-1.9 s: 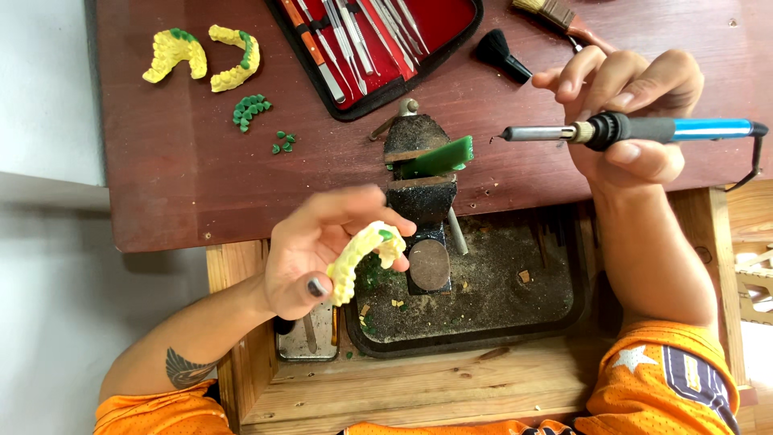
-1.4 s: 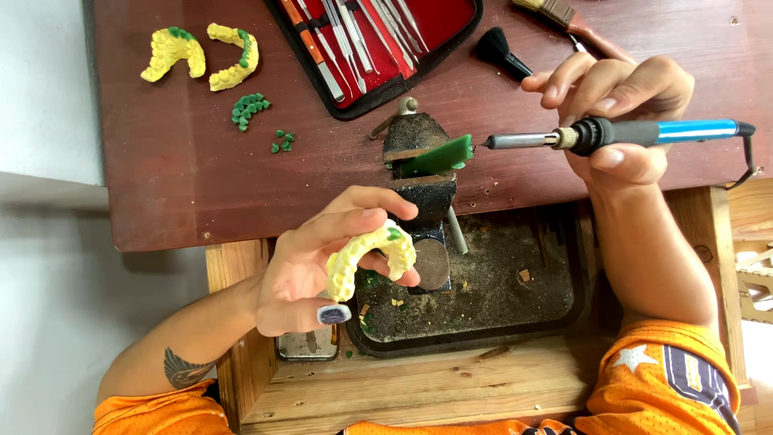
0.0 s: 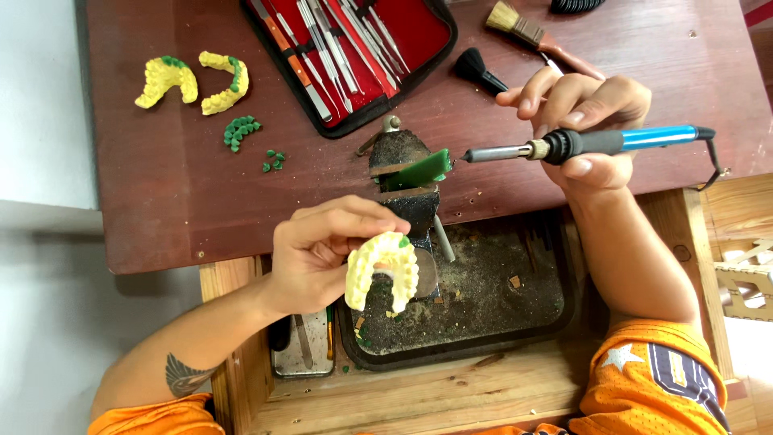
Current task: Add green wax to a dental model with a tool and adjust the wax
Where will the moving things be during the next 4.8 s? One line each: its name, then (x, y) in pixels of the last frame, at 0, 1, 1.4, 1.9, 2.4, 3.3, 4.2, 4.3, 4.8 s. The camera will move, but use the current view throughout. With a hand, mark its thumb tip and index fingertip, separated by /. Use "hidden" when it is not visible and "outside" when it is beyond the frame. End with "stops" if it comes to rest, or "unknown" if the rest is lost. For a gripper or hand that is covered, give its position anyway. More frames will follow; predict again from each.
blue and black soldering iron: (586, 144) (578, 146) (579, 145) (581, 145) (579, 144) (552, 196) (541, 205) stops
left hand: (385, 264)/(389, 229) (383, 256)/(379, 226) (385, 261)/(378, 227) (386, 261)/(379, 225) (385, 257)/(380, 218) (372, 259)/(370, 215) (367, 253)/(367, 206) (370, 249)/(367, 212) (377, 264)/(371, 234)
right hand: (576, 171)/(577, 128) (570, 172)/(572, 131) (570, 172)/(574, 130) (568, 171)/(575, 129) (568, 171)/(573, 129) (520, 226)/(524, 183) (521, 232)/(523, 193) (518, 233)/(523, 196) (509, 236)/(517, 199)

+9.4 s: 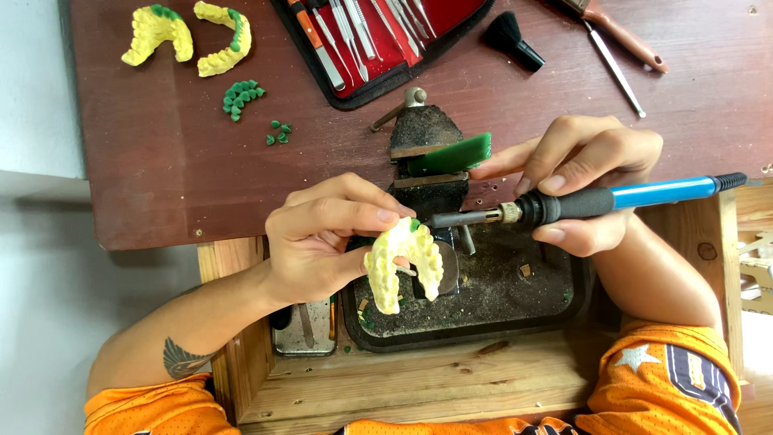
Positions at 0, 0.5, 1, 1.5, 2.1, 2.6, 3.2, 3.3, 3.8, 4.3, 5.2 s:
blue and black soldering iron: (585, 202) (586, 202) (588, 200) (588, 198) (588, 197) (589, 196) (662, 157) (672, 132) (639, 130) stops
left hand: (391, 259)/(392, 221) (391, 257)/(392, 221) (392, 256)/(390, 222) (393, 257)/(390, 220) (395, 254)/(390, 220) (395, 254)/(390, 220) (390, 252)/(390, 213) (388, 249)/(391, 210) (401, 247)/(395, 213) (395, 248)/(392, 207) (398, 255)/(392, 217)
right hand: (543, 227)/(556, 193) (544, 226)/(558, 191) (545, 226)/(558, 191) (548, 225)/(561, 189) (546, 222)/(561, 186) (545, 223)/(562, 184) (641, 180)/(665, 132) (655, 152)/(669, 103) (625, 155)/(639, 107) stops

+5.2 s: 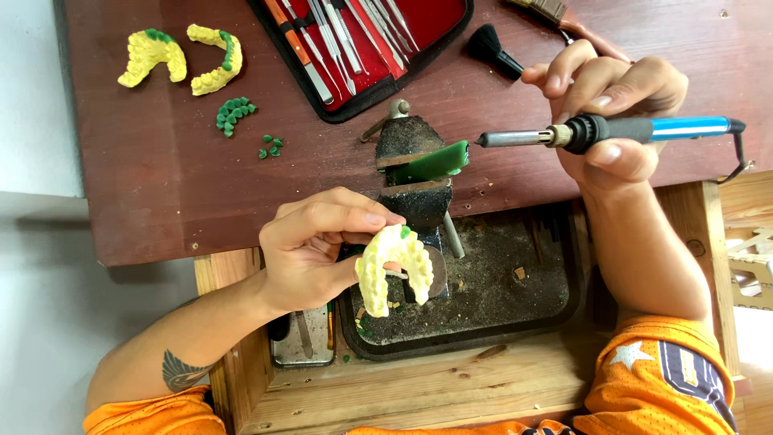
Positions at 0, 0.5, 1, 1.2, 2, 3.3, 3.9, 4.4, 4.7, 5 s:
blue and black soldering iron: (609, 132) (581, 198) (567, 209) (565, 209) (565, 209) (566, 209) (567, 210) (571, 207) (600, 191) (635, 137)
left hand: (387, 261)/(379, 224) (398, 272)/(380, 234) (393, 272)/(381, 241) (395, 271)/(383, 242) (392, 270)/(385, 244) (393, 273)/(384, 242) (396, 273)/(384, 242) (390, 274)/(384, 242) (386, 266)/(383, 235) (381, 248)/(386, 228)
right hand: (599, 159)/(606, 113) (554, 224)/(558, 182) (537, 234)/(541, 196) (533, 235)/(539, 197) (533, 235)/(540, 199) (528, 235)/(538, 201) (530, 237)/(541, 200) (535, 232)/(544, 197) (580, 220)/(593, 172) (625, 157)/(629, 111)

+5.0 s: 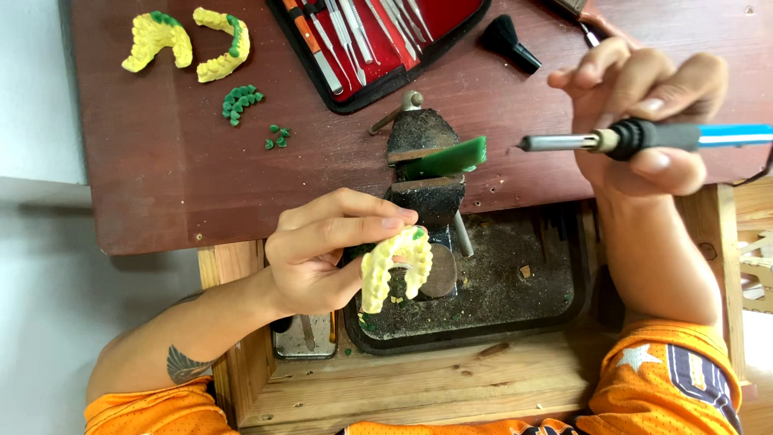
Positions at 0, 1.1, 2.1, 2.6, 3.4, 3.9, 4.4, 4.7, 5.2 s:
blue and black soldering iron: (658, 138) (630, 132) (589, 204) stops
right hand: (646, 158)/(653, 110) (620, 158)/(630, 111) (560, 230)/(568, 193) (551, 231)/(563, 198) (555, 230)/(566, 192) stops

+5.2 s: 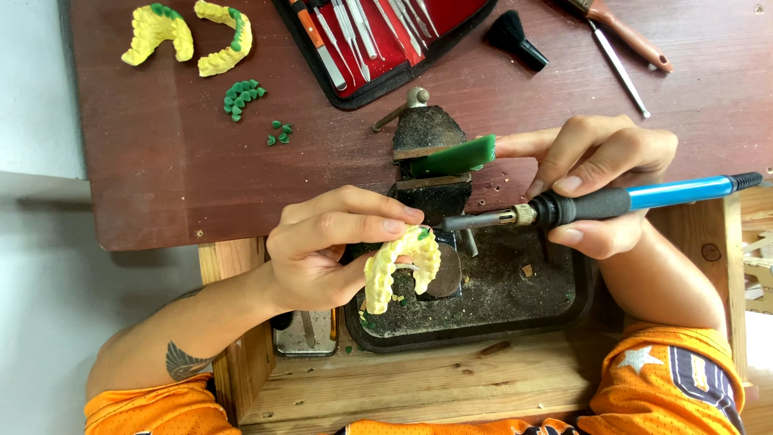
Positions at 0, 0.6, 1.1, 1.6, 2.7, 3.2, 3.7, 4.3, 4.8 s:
blue and black soldering iron: (599, 203) (600, 202) (600, 203) (599, 202) (601, 201) (676, 144) (648, 138) stops
left hand: (398, 251)/(398, 231) (398, 251)/(398, 228) (398, 251)/(398, 228) (399, 249)/(396, 227) (403, 254)/(394, 223) (405, 256)/(391, 207) stops
right hand: (562, 230)/(572, 192) (562, 227)/(574, 188) (561, 228)/(575, 194) (562, 229)/(575, 190) (563, 227)/(578, 189) (664, 168)/(673, 117) (631, 164)/(648, 116) (623, 169)/(639, 120) (626, 165)/(640, 120)

